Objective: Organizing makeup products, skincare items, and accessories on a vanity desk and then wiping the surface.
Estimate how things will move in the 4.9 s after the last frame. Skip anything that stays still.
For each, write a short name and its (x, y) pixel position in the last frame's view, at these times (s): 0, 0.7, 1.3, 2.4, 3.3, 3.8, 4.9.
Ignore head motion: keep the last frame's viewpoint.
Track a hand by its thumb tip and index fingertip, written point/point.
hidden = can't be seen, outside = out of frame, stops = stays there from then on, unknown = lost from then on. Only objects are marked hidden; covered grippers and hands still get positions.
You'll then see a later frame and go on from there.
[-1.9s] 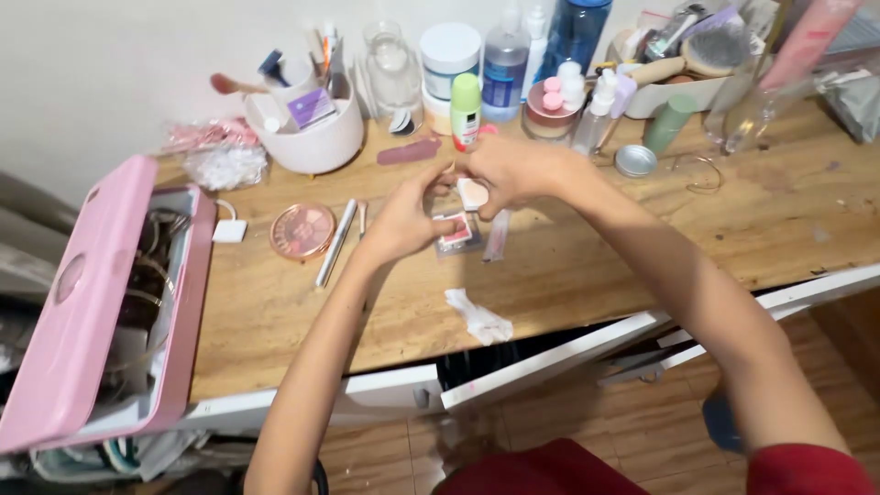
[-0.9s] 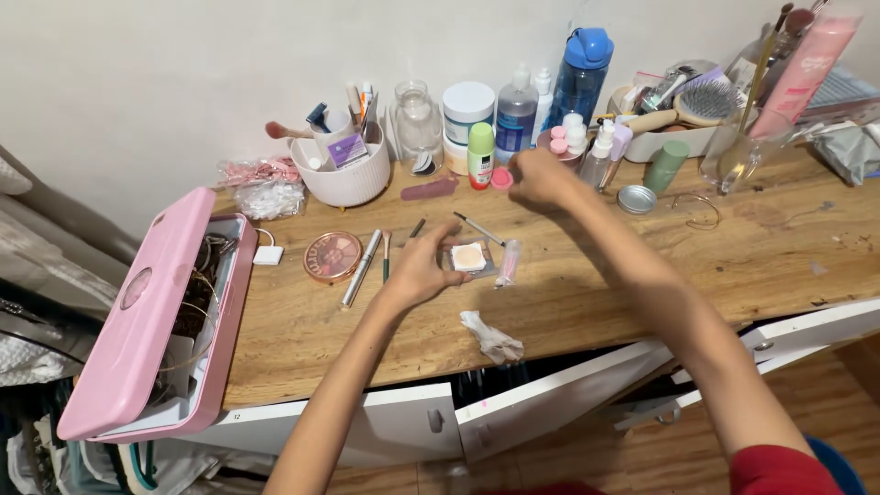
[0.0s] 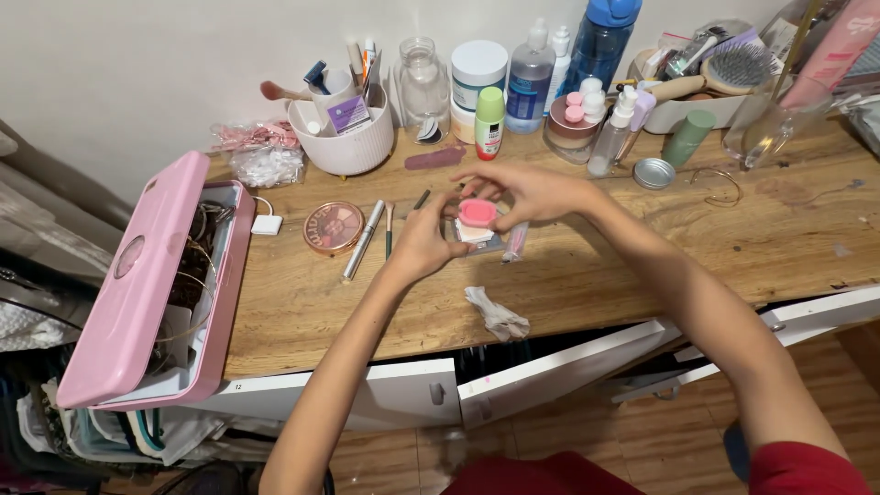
white square peach powder pan: (473, 231) (477, 230) (496, 195) (515, 148) (523, 149) stops
small bright pink blush pot: (477, 212) (480, 216) (502, 182) (522, 140) (534, 138) stops
gray square makeup palette: (481, 242) (479, 238) (497, 208) (517, 157) (528, 157) stops
thin silver eyeliner brush: (487, 205) (487, 205) (487, 205) (487, 205) (390, 118) (348, 85) hidden
short dark cap: (421, 199) (421, 199) (421, 199) (421, 199) (355, 126) hidden hidden
silver-white makeup pen: (363, 241) (363, 241) (363, 241) (363, 241) (363, 241) (363, 241) (359, 180)
green-handled makeup brush: (389, 231) (389, 231) (389, 231) (389, 231) (389, 231) (389, 231) (433, 227)
left hand: (473, 248)/(459, 193) (472, 252)/(455, 173) (494, 229)/(477, 134) (415, 187)/(406, 179) (379, 138)/(371, 123) (355, 111)/(354, 109) (350, 149)/(338, 153)
right hand: (499, 225)/(455, 170) (498, 252)/(457, 171) (516, 224)/(488, 131) (507, 162)/(539, 131) (409, 121)/(411, 111) (364, 90)/(354, 79) (398, 181)/(414, 179)

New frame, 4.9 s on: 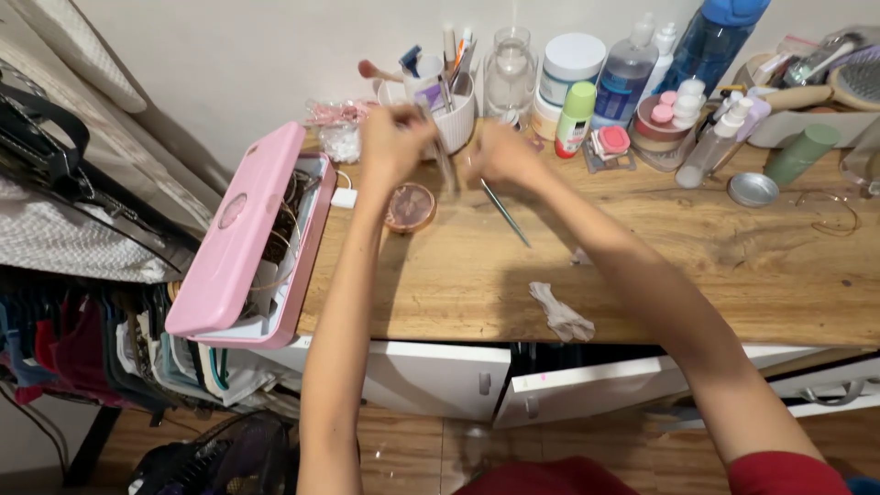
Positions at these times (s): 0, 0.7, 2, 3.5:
pink jewelry box: (254, 241) (254, 241) (254, 241) (274, 240)
round rose-gold compact: (408, 208) (408, 208) (532, 155) (508, 161)
green-handled makeup brush: (500, 208) (451, 53) hidden hidden
pale pink cosmetic tube: (580, 256) (580, 256) (580, 256) (351, 216)
left hand: (431, 123)/(419, 126) (448, 79)/(438, 73) (536, 171)/(517, 150) (304, 336)/(247, 280)
right hand: (468, 161)/(484, 161) (455, 49)/(460, 42) (604, 186)/(596, 178) (354, 228)/(351, 210)

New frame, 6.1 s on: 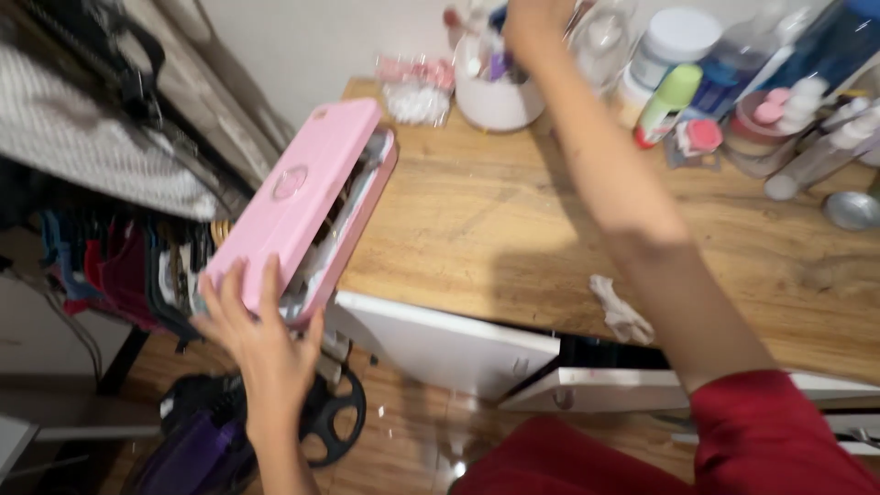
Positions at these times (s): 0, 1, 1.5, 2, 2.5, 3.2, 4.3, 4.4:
pink jewelry box: (305, 209) (264, 239) (280, 227) (301, 196) (359, 142) (377, 138) stops
crumpled white wipe: (622, 311) (622, 311) (622, 311) (622, 311) (622, 311) hidden (421, 245) (291, 250)
left hand: (324, 310)/(273, 262) (310, 264)/(287, 244) (223, 283)/(202, 269) (208, 244)/(208, 220) (261, 118)/(283, 127) (374, 236)/(370, 187) (234, 263)/(242, 243) (214, 263)/(221, 241)

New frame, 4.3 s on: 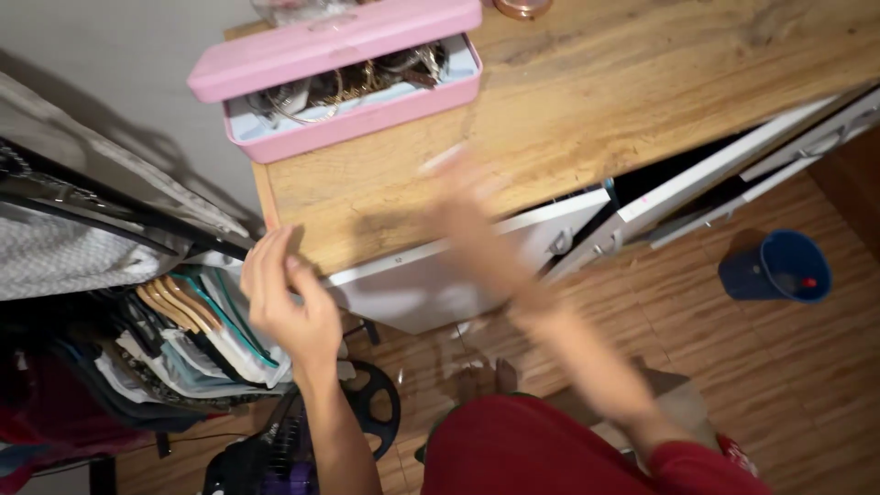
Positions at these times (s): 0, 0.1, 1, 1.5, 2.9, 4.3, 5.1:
crumpled white wipe: (447, 161) (323, 226) (396, 129) (411, 198) (670, 11) (570, 17) (583, 123)
left hand: (290, 254)/(288, 227) (269, 264)/(264, 235) (312, 240)/(310, 220) (376, 218)/(379, 197) (527, 136)/(533, 105) (519, 141)/(528, 105) (540, 167)/(550, 142)
right hand: (434, 216)/(443, 175) (318, 281)/(324, 218) (411, 184)/(400, 137) (405, 257)/(393, 228) (649, 63)/(642, 32) (561, 89)/(555, 45) (597, 167)/(583, 120)

